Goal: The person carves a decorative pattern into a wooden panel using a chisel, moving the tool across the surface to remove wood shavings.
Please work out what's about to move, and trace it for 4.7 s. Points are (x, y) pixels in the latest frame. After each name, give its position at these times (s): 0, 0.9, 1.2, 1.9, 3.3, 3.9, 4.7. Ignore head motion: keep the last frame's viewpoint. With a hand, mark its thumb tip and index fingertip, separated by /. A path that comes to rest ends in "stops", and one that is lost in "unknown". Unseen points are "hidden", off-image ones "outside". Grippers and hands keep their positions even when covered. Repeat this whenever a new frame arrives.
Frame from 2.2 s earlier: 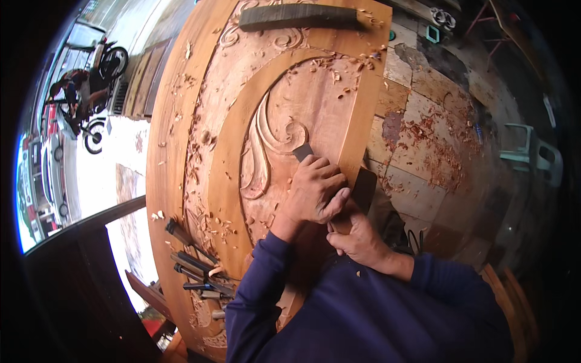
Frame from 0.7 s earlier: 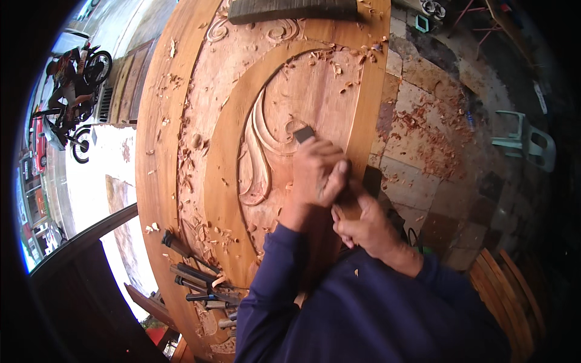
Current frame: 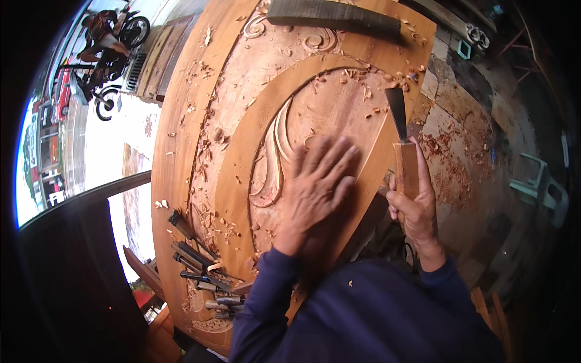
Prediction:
wide flat chisel with wooden handle: (404, 150) (331, 39) (227, 132) (261, 180) (258, 163) (261, 149) (340, 48)
left hand: (350, 182)/(351, 149) (251, 168)/(222, 167) (220, 186)/(204, 177) (223, 222)/(211, 221) (215, 189)/(194, 193) (221, 157)/(187, 173) (216, 201)/(206, 194)
right hand: (392, 195)/(410, 143) (330, 22)/(309, 10) (206, 131)/(182, 122) (232, 197)/(215, 201) (221, 172)/(201, 172) (216, 146)/(194, 147) (356, 37)/(327, 11)

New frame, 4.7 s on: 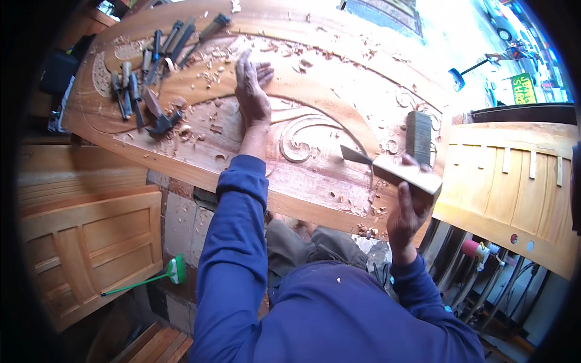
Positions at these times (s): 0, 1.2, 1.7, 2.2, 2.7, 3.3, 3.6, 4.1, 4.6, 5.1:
wide flat chisel with wooden handle: (392, 171) (385, 177) (389, 178) (385, 174) (382, 170) (330, 203) (254, 205) (224, 150) (226, 150) (233, 146)
bunch of dark-handled carving chisels: (180, 44) (180, 44) (174, 36) (147, 42) stops
bunch of small wooden-handled gouges: (128, 89) (128, 89) (128, 89) (118, 83) (130, 88) (136, 89) (117, 79) hidden hidden hidden
left hand: (246, 63)/(250, 51) (193, 72)/(185, 53) (205, 38)/(194, 24) (167, 37)/(157, 28) (136, 77)/(128, 70) (121, 76)/(118, 66) (125, 62)/(126, 48) (230, 167)/(239, 164) (233, 164)/(237, 161) (245, 158)/(247, 157)
right hand: (403, 184)/(423, 163) (358, 198)/(383, 186) (365, 200)/(387, 189) (365, 198)/(385, 187) (362, 195)/(382, 183) (306, 215)/(308, 207) (230, 205)/(247, 200) (218, 166)/(220, 152) (224, 167)/(228, 152) (232, 162)/(223, 149)

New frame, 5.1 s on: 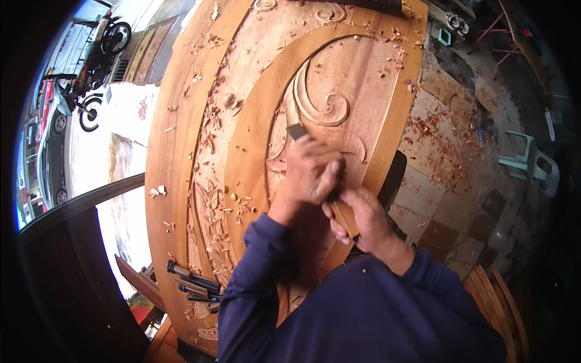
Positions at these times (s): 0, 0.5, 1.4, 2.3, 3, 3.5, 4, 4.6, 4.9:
wide flat chisel with wooden handle: (326, 181) (330, 185) (322, 162) (325, 165) (326, 160) (325, 167) (327, 157) (324, 158) (315, 155)
left hand: (341, 168)/(338, 166) (342, 172)/(342, 173) (336, 140)/(331, 143) (337, 143)/(337, 148) (334, 133)/(338, 141) (339, 149)/(337, 142) (326, 123)/(336, 138) (325, 124)/(332, 136) (318, 118)/(326, 134)
right hand: (344, 182)/(328, 193) (348, 188)/(332, 188) (338, 165)/(324, 172) (342, 164)/(325, 166) (343, 159)/(327, 158) (341, 167)/(325, 163) (340, 156)/(324, 157) (337, 153)/(323, 155) (327, 153)/(314, 152)

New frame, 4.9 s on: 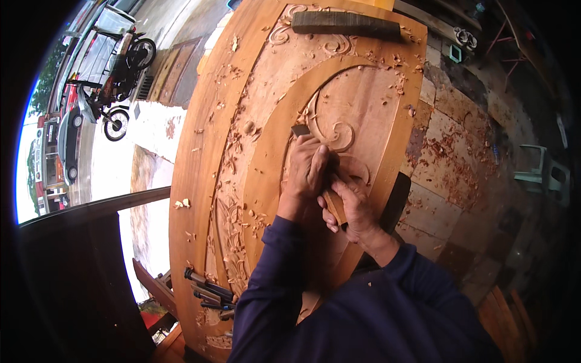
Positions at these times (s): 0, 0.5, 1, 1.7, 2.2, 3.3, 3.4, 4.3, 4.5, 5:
wide flat chisel with wooden handle: (322, 177) (317, 171) (307, 162) (336, 156) (383, 183) (327, 200) (325, 196) (329, 185) (323, 173) (319, 172)
left hand: (325, 144)/(333, 158) (323, 138)/(328, 154) (321, 136)/(319, 153) (360, 156)/(352, 155) (257, 110)/(247, 89) (342, 196)/(341, 190) (341, 193)/(340, 188) (341, 177)/(338, 175) (338, 170)/(336, 168) (333, 164)/(332, 162)
right hand: (333, 175)/(322, 175) (331, 171)/(319, 175) (321, 167)/(306, 168) (354, 174)/(331, 175) (392, 202)/(397, 174) (342, 209)/(327, 209) (342, 206)/(327, 207) (343, 193)/(330, 198) (339, 182)/(326, 186) (330, 184)/(319, 180)

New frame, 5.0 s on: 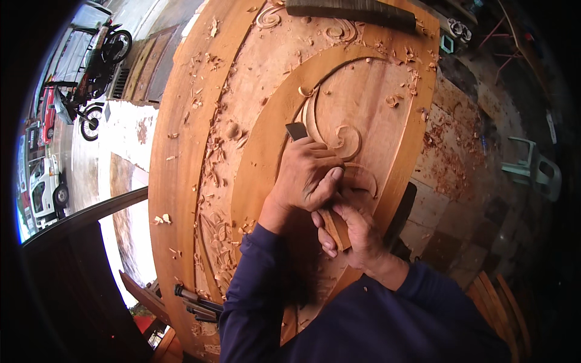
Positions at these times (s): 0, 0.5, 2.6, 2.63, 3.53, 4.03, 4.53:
wide flat chisel with wooden handle: (320, 188) (346, 196) (405, 126) (404, 125) (382, 155) (330, 239) (328, 240)
left hand: (338, 180)/(334, 175) (372, 210)/(365, 194) (223, 140)/(222, 108) (221, 140)/(221, 109) (331, 233)/(309, 215) (351, 239)/(344, 232) (347, 233)/(340, 230)
right hand: (334, 202)/(320, 197) (362, 217)/(344, 228) (413, 145)/(417, 118) (410, 146)/(415, 118) (400, 171)/(379, 145) (344, 247)/(333, 247) (342, 247)/(330, 243)

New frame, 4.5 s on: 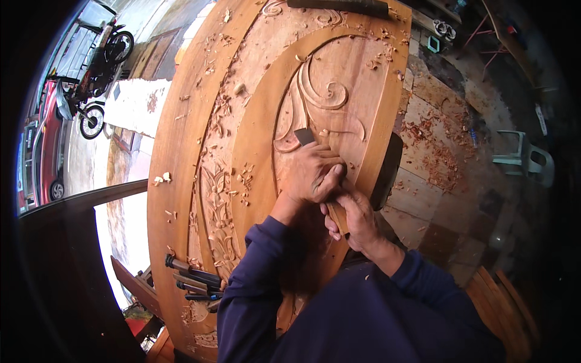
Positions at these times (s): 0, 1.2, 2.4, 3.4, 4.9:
wide flat chisel with wooden handle: (324, 182) (383, 152) (371, 53) (309, 68) (308, 82)
left hand: (342, 172)/(335, 174) (370, 159)/(370, 130) (327, 145)/(316, 135) (300, 46)/(307, 60) (300, 67)/(300, 72)
right hand: (338, 190)/(327, 187) (388, 165)/(377, 153) (393, 75)/(377, 61) (324, 48)/(317, 52) (325, 56)/(314, 67)

